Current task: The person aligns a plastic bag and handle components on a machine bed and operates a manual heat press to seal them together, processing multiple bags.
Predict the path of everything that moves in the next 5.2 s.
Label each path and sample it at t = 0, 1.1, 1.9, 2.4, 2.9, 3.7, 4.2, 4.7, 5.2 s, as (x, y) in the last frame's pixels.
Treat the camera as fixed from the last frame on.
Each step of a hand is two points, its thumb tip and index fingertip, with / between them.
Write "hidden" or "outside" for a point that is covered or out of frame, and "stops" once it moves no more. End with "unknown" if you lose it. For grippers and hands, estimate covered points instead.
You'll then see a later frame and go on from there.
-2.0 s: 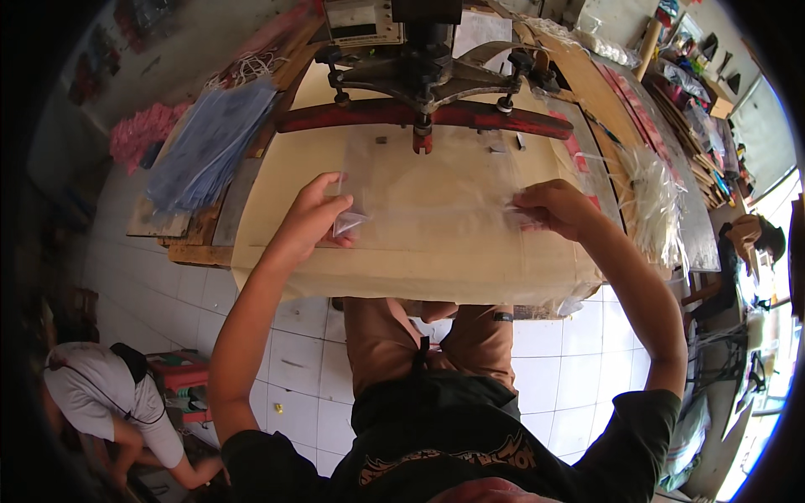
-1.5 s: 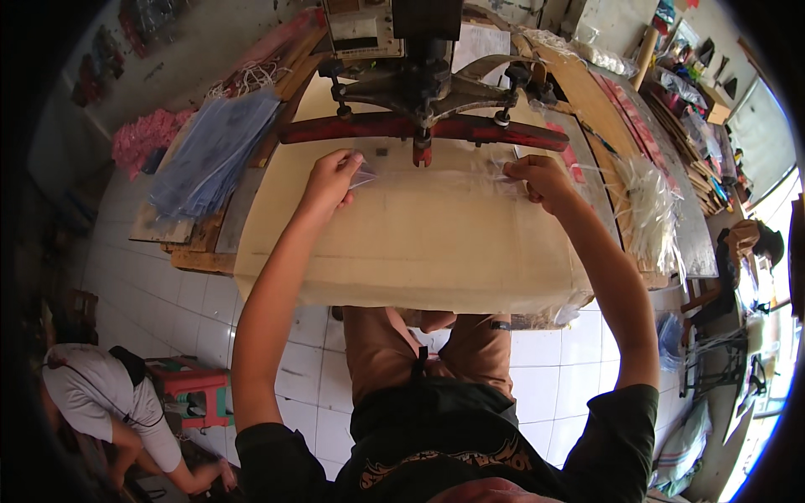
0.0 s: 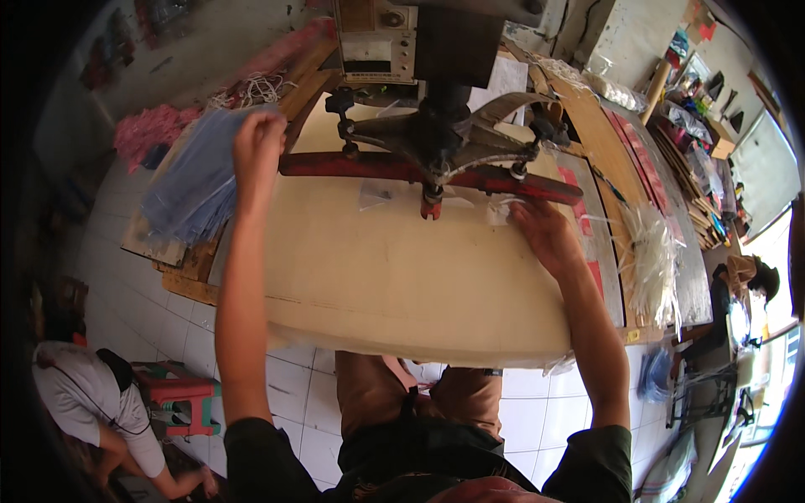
clear plastic bag: (453, 196) (414, 206) (414, 209) (447, 209) (450, 206) (452, 203) (455, 208) (454, 206) (444, 196)
left hand: (286, 123)/(289, 126) (394, 101)/(396, 96) (413, 89)/(415, 84) (348, 178)/(333, 193) (372, 204)/(353, 205) (331, 98)/(334, 106) (402, 127)/(402, 123) (401, 98)/(405, 91) (370, 80)/(372, 74)
right hand: (531, 220)/(525, 192) (551, 227)/(539, 204) (547, 219)/(544, 206) (539, 216)/(537, 202) (541, 214)/(537, 204) (540, 221)/(537, 203) (543, 224)/(540, 206) (539, 218)/(533, 195) (538, 220)/(529, 183)

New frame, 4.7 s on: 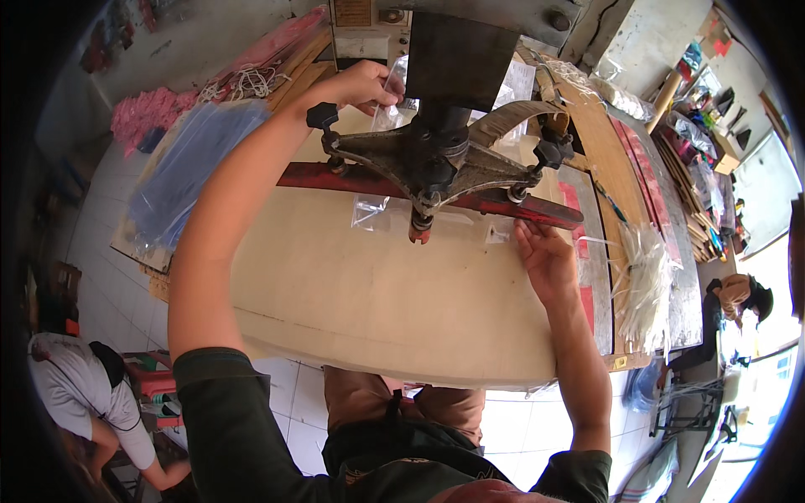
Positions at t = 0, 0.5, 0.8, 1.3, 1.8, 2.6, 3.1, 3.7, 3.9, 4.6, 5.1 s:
left hand: (396, 99)/(401, 91) (364, 78)/(367, 71) (341, 218)/(344, 201) (363, 231)/(363, 192) (370, 225)/(368, 192) (359, 224)/(362, 198) (359, 225)/(362, 198) (356, 224)/(359, 201) stops
right hand: (536, 238)/(531, 212) (534, 241)/(527, 199) (532, 239)/(530, 195) (534, 241)/(527, 211) (497, 239)/(507, 216) (498, 254)/(515, 221) stops

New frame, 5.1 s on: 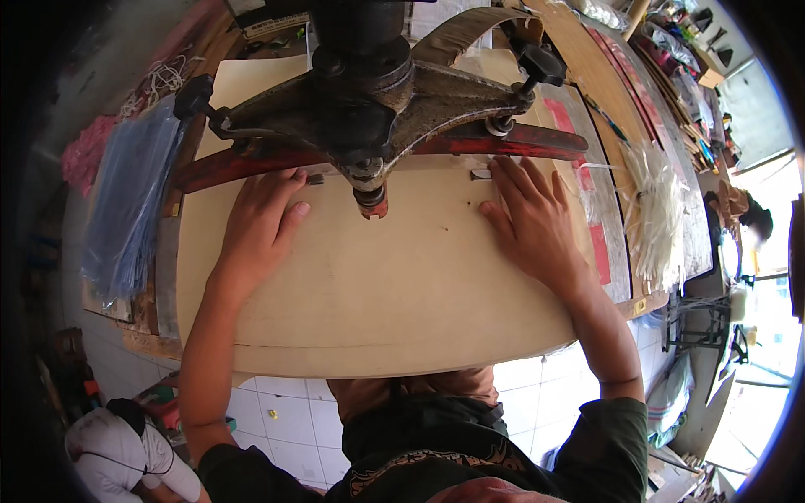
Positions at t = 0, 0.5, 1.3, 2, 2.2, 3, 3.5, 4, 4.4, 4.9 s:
clear plastic bag: (415, 162) (414, 166) (345, 171) (347, 170) (348, 170) (345, 171) (415, 166) stops
left hand: (299, 204)/(296, 180) (303, 212)/(299, 177) stops

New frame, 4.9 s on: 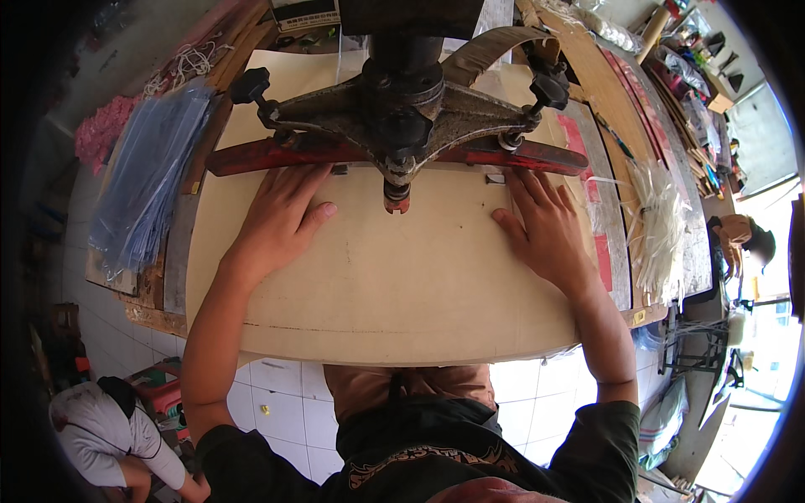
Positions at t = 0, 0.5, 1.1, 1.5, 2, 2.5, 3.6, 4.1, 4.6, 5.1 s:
right hand: (501, 211)/(514, 168) (499, 212)/(513, 167) (499, 213)/(513, 168) (501, 213)/(515, 171) (528, 211)/(521, 182) (537, 214)/(517, 176) (533, 212)/(515, 178) stops

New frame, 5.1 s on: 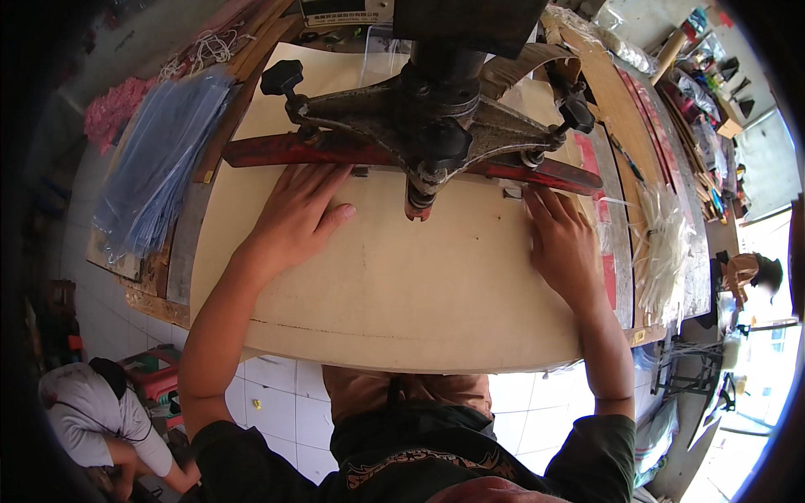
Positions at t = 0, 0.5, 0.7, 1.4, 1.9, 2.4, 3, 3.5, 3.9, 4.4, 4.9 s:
clear plastic handle strip: hidden hidden hidden hidden (617, 195) (541, 318) (383, 371) (406, 351) (449, 334) (501, 353) (429, 242)
left hand: (347, 208)/(343, 164) (348, 208)/(344, 162) (349, 207)/(344, 160) (337, 222)/(329, 172) (323, 276)/(307, 234) (370, 324)/(369, 285) (342, 366)/(338, 354) (290, 346)/(286, 324) (314, 320)/(307, 301) (390, 288)/(401, 271) (391, 195)/(384, 188)
right hand: (541, 226)/(531, 189) (540, 227)/(531, 191) (542, 227)/(531, 190) (572, 249)/(558, 225) (605, 186)/(605, 178) (546, 304)/(542, 290) (419, 390)/(405, 370) (493, 352)/(492, 341) (538, 329)/(536, 325) (556, 281)/(545, 272) (478, 209)/(482, 199)

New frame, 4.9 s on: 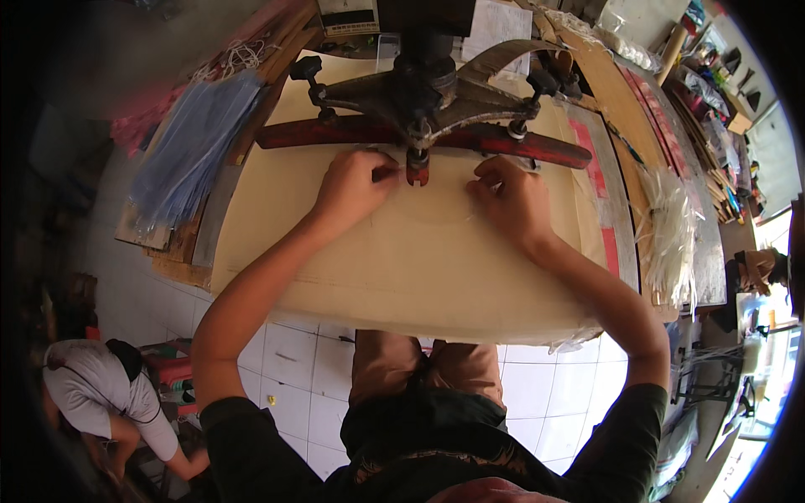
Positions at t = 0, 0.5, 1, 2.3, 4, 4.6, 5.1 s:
left hand: (399, 174)/(394, 169) (395, 181)/(397, 169) (401, 188)/(397, 181) (393, 187)/(398, 179) (386, 197)/(404, 173) stops

